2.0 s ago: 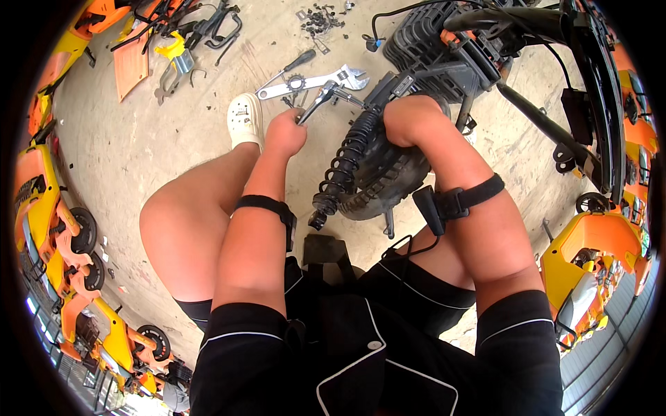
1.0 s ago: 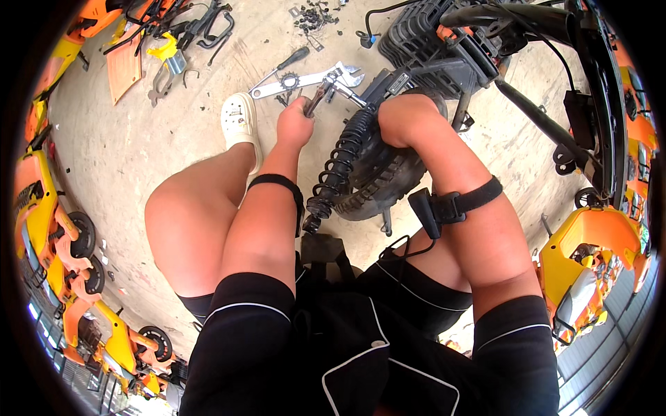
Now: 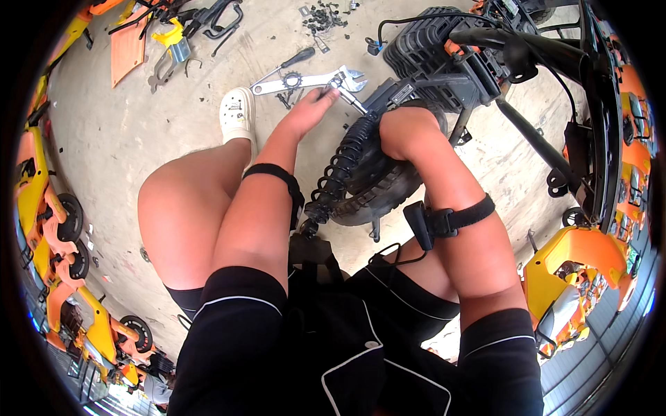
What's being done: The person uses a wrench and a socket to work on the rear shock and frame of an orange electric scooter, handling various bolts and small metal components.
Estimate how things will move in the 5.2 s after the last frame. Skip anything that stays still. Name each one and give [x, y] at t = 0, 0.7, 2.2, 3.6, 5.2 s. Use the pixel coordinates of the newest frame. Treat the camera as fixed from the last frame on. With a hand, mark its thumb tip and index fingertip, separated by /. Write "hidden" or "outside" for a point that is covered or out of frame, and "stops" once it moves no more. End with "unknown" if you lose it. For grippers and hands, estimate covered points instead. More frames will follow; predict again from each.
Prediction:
chrome ratchet socket wrench with red grip: [327, 92] [334, 87] [341, 84] [340, 83] [335, 83]
left hand: [331, 92]/[325, 94] [347, 87]/[334, 81] [353, 77]/[331, 86] [350, 80]/[330, 88] [344, 80]/[329, 85]

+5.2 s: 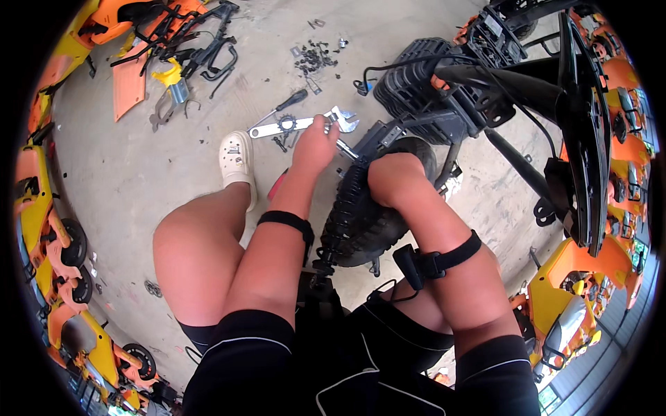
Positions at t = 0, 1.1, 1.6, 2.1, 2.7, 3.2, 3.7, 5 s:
chrome ratchet socket wrench with red grip: [327, 130] [327, 140] [327, 140] [323, 143] [313, 138] [313, 137] [316, 137] [324, 139]
dark adjustable wrench: hidden hidden hidden hidden hidden [376, 138] [361, 141] hidden
left hand: [335, 127]/[321, 132] [334, 132]/[317, 135] [332, 131]/[315, 138] [331, 133]/[313, 141] [326, 129]/[307, 130] [326, 130]/[307, 130] [328, 132]/[310, 133] [334, 131]/[314, 134]
right hand: [384, 187]/[384, 186] [387, 186]/[386, 185] [386, 187]/[385, 186] [403, 188]/[400, 184] [404, 168]/[399, 166] [396, 159]/[392, 154] [383, 159]/[381, 154] [391, 162]/[390, 159]

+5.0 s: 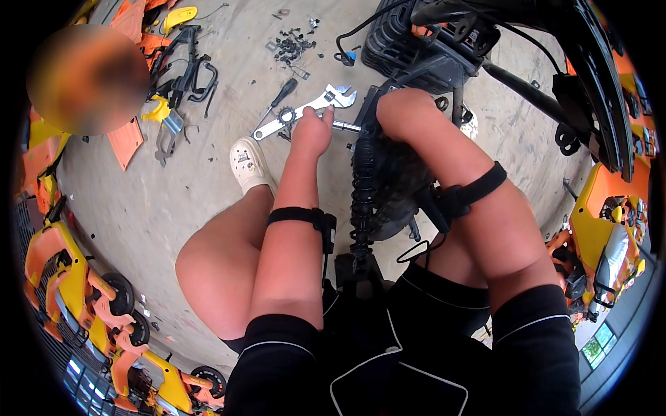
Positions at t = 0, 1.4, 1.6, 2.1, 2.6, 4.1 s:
right hand: [396, 122]/[394, 119] [406, 151]/[406, 148] [406, 146]/[404, 144] [401, 143]/[399, 142] [397, 139]/[394, 138] unknown

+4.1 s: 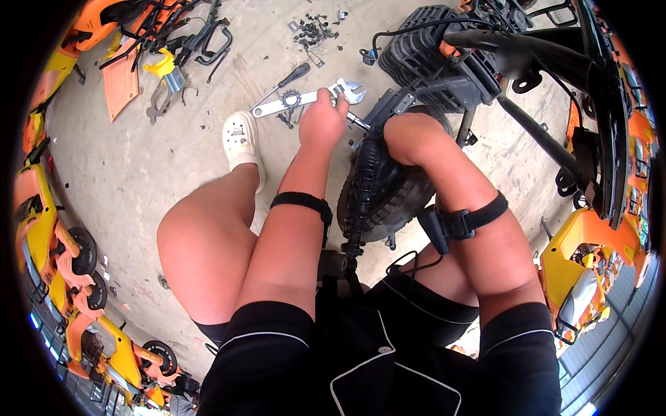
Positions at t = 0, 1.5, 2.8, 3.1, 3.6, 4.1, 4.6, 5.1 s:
chrome ratchet socket wrench with red grip: [335, 103] [335, 105] [332, 107] [325, 113] [345, 114] [337, 110] [316, 108] [296, 100]
left hand: [342, 98]/[325, 105] [339, 102]/[323, 108] [361, 106]/[349, 102] [361, 103]/[351, 100] [352, 104]/[340, 105] [345, 103]/[330, 108] [330, 102]/[317, 101] [311, 105]/[297, 104]

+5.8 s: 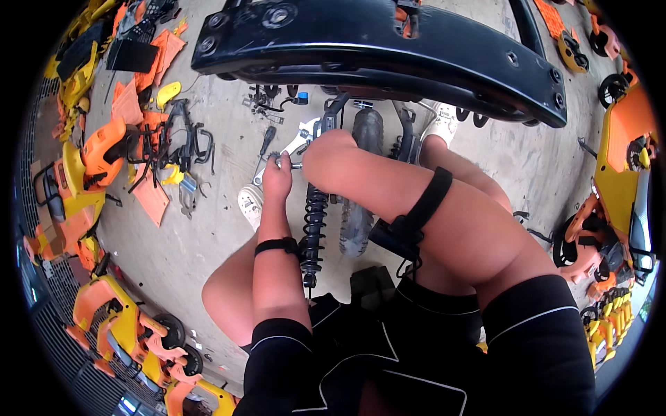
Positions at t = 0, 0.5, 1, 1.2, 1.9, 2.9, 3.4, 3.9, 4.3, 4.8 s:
chrome ratchet socket wrench with red grip: [279, 162] [277, 165] [278, 166] [282, 163] [286, 167] [313, 195] [311, 208] [310, 222] [310, 233] [310, 233]
dark adjustable wrench: hidden hidden hidden hidden hidden hidden hidden [323, 130] [336, 116] [370, 95]
black coil-spring shock absorber: [313, 224] [313, 224] [313, 224] [313, 224] [313, 224] [313, 224] [322, 229] [314, 224] [300, 213] [308, 217]
left hand: [286, 153]/[283, 163] [284, 155]/[280, 157] [288, 152]/[283, 157] [290, 152]/[288, 161] [289, 154]/[290, 170] [317, 189]/[302, 188] [343, 179]/[321, 161] [336, 187]/[318, 171] [317, 202]/[315, 200] [322, 209]/[323, 204]
right hand: [328, 175]/[327, 173] [335, 171]/[331, 168] [339, 165]/[339, 162] [341, 163]/[342, 163] [347, 157]/[349, 157] [347, 155]/[350, 154] [341, 150]/[344, 146] [348, 128]/[345, 126] [346, 122]/[344, 112] [381, 104]/[384, 91]

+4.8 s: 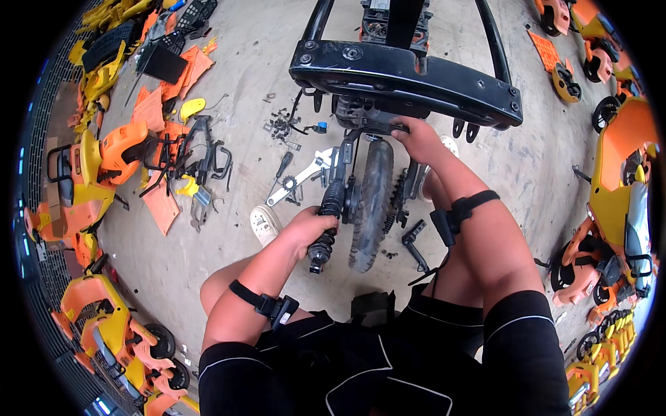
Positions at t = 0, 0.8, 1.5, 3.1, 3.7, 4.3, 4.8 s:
black coil-spring shock absorber: [328, 222] [326, 227] [309, 230] [309, 235] [324, 238] stops
left hand: [337, 222]/[337, 220] [334, 226]/[335, 220] [327, 223]/[332, 220] [334, 220]/[334, 220] [353, 206]/[331, 191] [353, 204]/[342, 186] [352, 203]/[343, 185]
right hand: [392, 135]/[395, 124] [411, 129]/[420, 123] [354, 178]/[353, 173] [357, 182]/[359, 177] [352, 187]/[354, 182] stops

